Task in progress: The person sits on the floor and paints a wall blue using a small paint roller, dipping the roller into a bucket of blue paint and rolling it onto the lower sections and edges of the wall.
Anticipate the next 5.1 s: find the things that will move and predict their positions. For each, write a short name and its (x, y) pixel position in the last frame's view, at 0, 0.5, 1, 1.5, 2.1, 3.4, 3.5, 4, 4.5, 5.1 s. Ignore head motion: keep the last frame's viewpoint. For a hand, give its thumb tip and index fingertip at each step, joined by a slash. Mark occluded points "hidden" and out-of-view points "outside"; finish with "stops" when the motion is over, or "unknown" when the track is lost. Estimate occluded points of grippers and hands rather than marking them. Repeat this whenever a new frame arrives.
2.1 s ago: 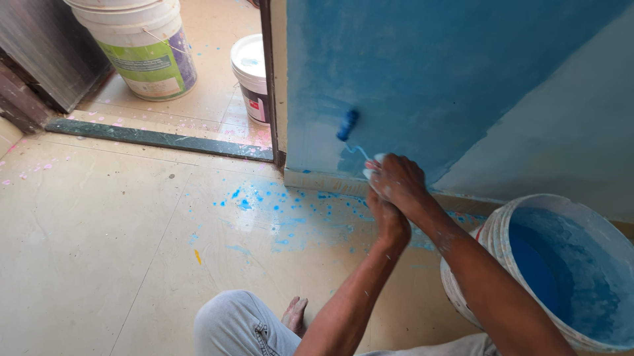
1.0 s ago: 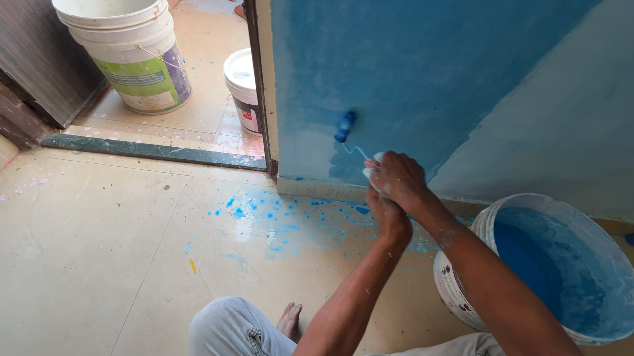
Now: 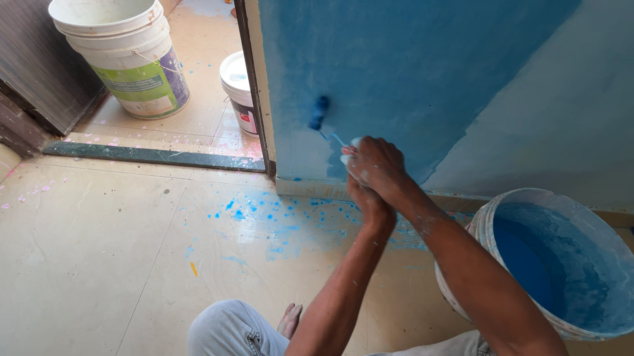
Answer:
small blue paint roller with red handle: (330, 136) (320, 127) (310, 112) (305, 137) (299, 147) (305, 152) (304, 159) (310, 156) (313, 178) (318, 171)
left hand: (364, 164)/(371, 157) (358, 157)/(363, 148) (345, 154)/(350, 150) (308, 180)/(301, 165) (300, 192)/(294, 179) (305, 196)/(302, 187) (306, 201)/(301, 190) (314, 200)/(307, 189) (316, 215)/(309, 207) (320, 210)/(312, 198)
right hand: (353, 158)/(362, 164) (343, 149)/(353, 157) (330, 142)/(336, 151) (303, 164)/(300, 170) (297, 176)/(296, 183) (303, 182)/(301, 189) (302, 186)/(301, 194) (310, 185)/(307, 192) (310, 202)/(308, 206) (316, 197)/(313, 201)

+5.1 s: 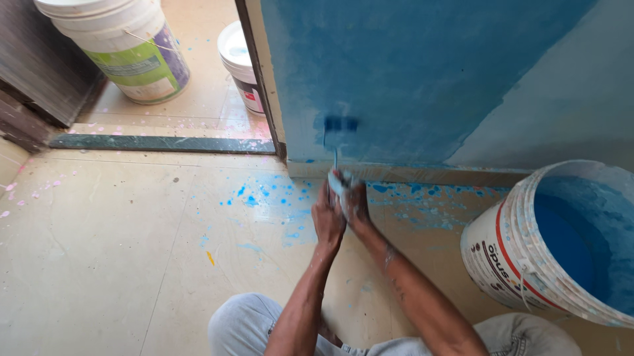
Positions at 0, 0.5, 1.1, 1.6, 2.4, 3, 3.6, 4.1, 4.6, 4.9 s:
small blue paint roller with red handle: (333, 149) (328, 163) (329, 165) (329, 171) (332, 166) (330, 172) (329, 180) (319, 172) (334, 170) (349, 172)
left hand: (337, 191)/(328, 179) (336, 196)/(328, 186) (337, 199)/(327, 188) (338, 203)/(327, 193) (337, 204)/(328, 195) (335, 208)/(328, 201) (335, 210)/(327, 203) (312, 207)/(304, 193) (319, 204)/(314, 188) (328, 204)/(325, 185)
right hand: (332, 177)/(329, 182) (328, 183)/(328, 194) (328, 185)/(331, 198) (328, 189)/(330, 201) (330, 191)/(331, 201) (330, 196)/(329, 203) (326, 197)/(326, 205) (313, 186)/(308, 193) (323, 184)/(318, 191) (333, 182)/(327, 188)

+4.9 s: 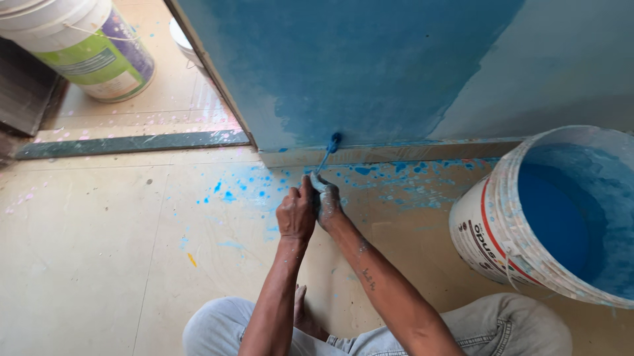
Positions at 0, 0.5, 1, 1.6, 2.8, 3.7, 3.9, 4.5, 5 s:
small blue paint roller with red handle: (325, 157) (329, 155) (360, 153) (422, 146) (322, 150) (315, 149) (377, 144) (291, 151) (313, 143)
left hand: (306, 193)/(301, 174) (303, 189)/(301, 170) (334, 186)/(335, 165) (386, 172)/(392, 151) (299, 178)/(299, 159) (297, 180)/(293, 161) (347, 169)/(350, 152) (291, 185)/(285, 176) (318, 181)/(311, 169)
right hand: (308, 170)/(303, 176) (309, 163)/(302, 167) (344, 159)/(335, 164) (402, 148)/(388, 148) (305, 154)/(299, 158) (299, 152)/(293, 158) (358, 146)/(347, 154) (280, 171)/(282, 187) (306, 166)/(313, 179)

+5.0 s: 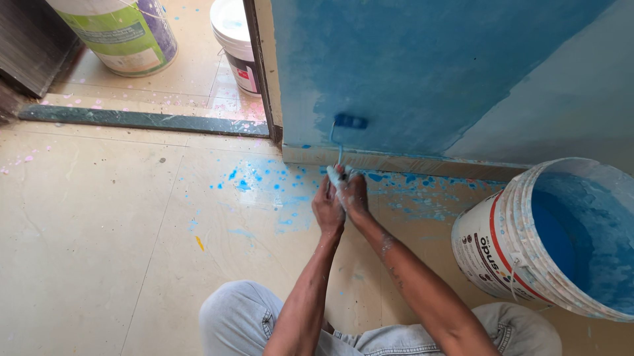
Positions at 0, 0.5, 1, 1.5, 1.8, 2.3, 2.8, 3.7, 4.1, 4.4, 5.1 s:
small blue paint roller with red handle: (338, 144) (343, 125) (343, 125) (344, 120) (325, 164) (324, 148) (315, 114) (323, 154) (298, 126) (304, 130) (303, 98)
left hand: (338, 181)/(331, 169) (342, 171)/(338, 160) (342, 172)/(336, 161) (345, 171)/(336, 158) (329, 191)/(324, 184) (327, 181)/(325, 171) (323, 163)/(320, 150) (330, 184)/(329, 175) (315, 167)/(312, 156) (307, 170)/(303, 158) (310, 150)/(308, 136)
right hand: (329, 165)/(333, 179) (341, 157)/(337, 163) (340, 158)/(337, 164) (343, 153)/(339, 159) (322, 177)/(320, 184) (322, 169)/(325, 176) (321, 150)/(323, 160) (323, 173)/(328, 179) (307, 156)/(313, 163) (306, 157)/(306, 162) (308, 137)/(308, 147)

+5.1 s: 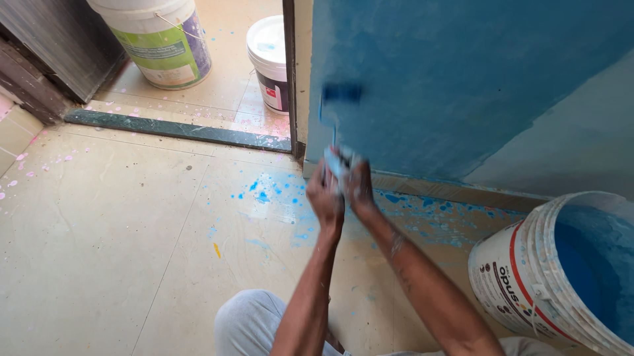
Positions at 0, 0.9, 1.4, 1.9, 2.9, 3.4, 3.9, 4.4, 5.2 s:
small blue paint roller with red handle: (330, 119) (320, 66) (325, 75) (334, 164) (618, 263) (625, 267) (632, 270) outside outside
left hand: (333, 169)/(331, 155) (318, 131)/(324, 123) (317, 139)/(320, 132) (332, 205)/(334, 197) (601, 266)/(565, 254) (548, 277)/(550, 269) (603, 268)/(590, 260) outside (609, 289)/(605, 268)
right hand: (331, 156)/(330, 166) (319, 115)/(317, 124) (320, 121)/(319, 130) (331, 191)/(332, 202) (435, 285)/(433, 278) (429, 282)/(426, 283) (431, 283)/(429, 288) (431, 281)/(431, 288) (435, 283)/(437, 278)

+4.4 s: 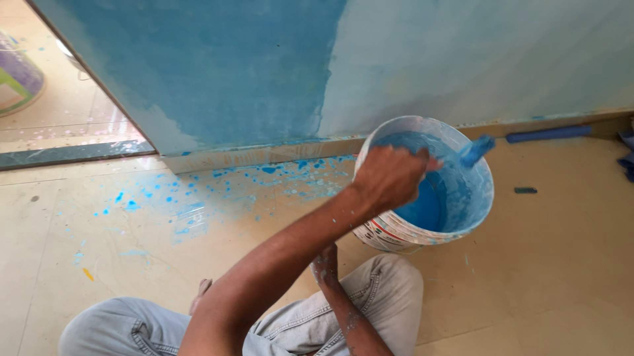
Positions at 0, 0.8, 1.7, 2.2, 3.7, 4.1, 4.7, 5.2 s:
small blue paint roller with red handle: (452, 158) (431, 175) (438, 172) (441, 173) (440, 169) (355, 115) (77, 30) outside
left hand: (416, 169)/(425, 162) (401, 191)/(399, 177) (392, 194)/(399, 175) (399, 193)/(398, 174) (395, 191)/(398, 170) (341, 164)/(336, 143) (122, 116)/(96, 85) outside
right hand: (307, 233)/(311, 238) (311, 233)/(316, 228) (309, 234)/(314, 219) (310, 234)/(312, 221) (312, 233)/(310, 224) (339, 213)/(329, 203) (119, 112)/(112, 93) outside

